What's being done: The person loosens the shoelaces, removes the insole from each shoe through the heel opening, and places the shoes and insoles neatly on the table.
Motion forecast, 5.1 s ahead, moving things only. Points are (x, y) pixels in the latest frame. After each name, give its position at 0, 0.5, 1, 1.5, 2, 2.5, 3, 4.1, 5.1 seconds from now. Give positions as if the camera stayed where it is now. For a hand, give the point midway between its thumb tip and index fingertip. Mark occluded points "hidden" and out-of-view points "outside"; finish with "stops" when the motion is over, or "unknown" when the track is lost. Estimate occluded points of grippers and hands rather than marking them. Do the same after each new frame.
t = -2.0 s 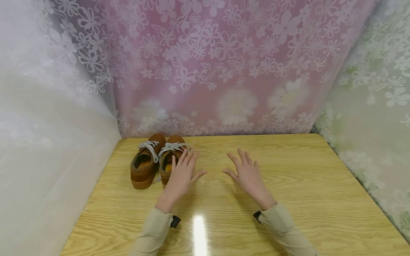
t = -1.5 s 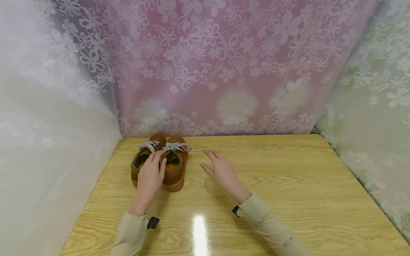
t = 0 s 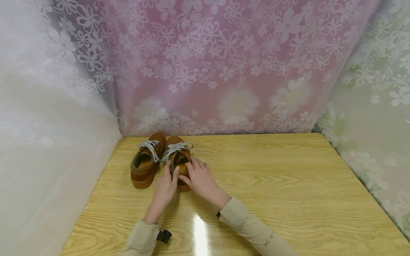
brown leather shoe: (179, 162) (183, 161) (189, 162) (186, 161) (188, 161) (195, 163) (203, 167) (208, 171) (216, 177)
gray shoelace: (176, 149) (180, 150) (183, 153) (185, 152) (185, 153) (193, 155) (199, 158) (204, 164) (214, 169)
left hand: (179, 164) (190, 166) (180, 157) (184, 152) (186, 152) (192, 157) (198, 163) (203, 164) (214, 170)
right hand: (188, 170) (196, 172) (203, 170) (199, 163) (205, 162) (214, 162) (221, 165) (219, 164) (230, 170)

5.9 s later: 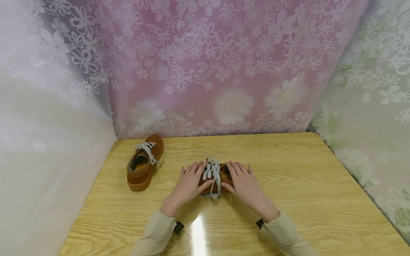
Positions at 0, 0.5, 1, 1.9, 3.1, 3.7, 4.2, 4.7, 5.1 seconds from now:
right hand: (228, 172) (223, 165) (218, 170) (227, 156) (225, 160) (222, 159) (225, 163) (235, 150) (230, 155)

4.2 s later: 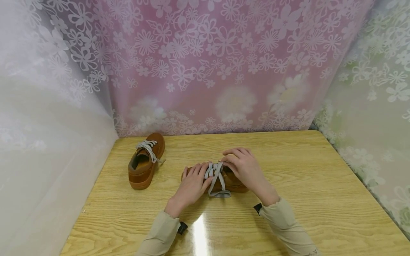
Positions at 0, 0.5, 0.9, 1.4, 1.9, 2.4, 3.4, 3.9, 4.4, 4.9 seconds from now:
right hand: (227, 162) (237, 150) (232, 154) (225, 164) (230, 156) (235, 145) (224, 141) (229, 162) (227, 151) (223, 160)

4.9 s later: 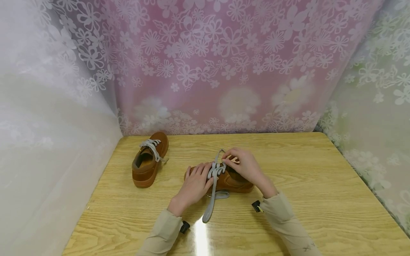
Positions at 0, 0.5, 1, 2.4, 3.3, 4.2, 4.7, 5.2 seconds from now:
right hand: (226, 160) (229, 166) (230, 167) (231, 157) (227, 162) (233, 161) (233, 158) (234, 157)

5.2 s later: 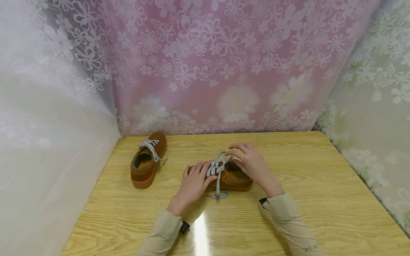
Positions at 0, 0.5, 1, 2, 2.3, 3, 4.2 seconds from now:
right hand: (233, 157) (231, 157) (233, 158) (228, 163) (242, 148) (241, 150) (226, 167)

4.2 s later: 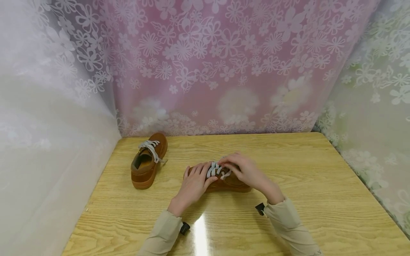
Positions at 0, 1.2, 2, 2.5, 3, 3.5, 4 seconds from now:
gray shoelace: (217, 170) (218, 172) (217, 174) (216, 174) (218, 180) stops
right hand: (226, 167) (229, 164) (227, 161) (226, 168) (237, 188) (241, 182) (239, 169)

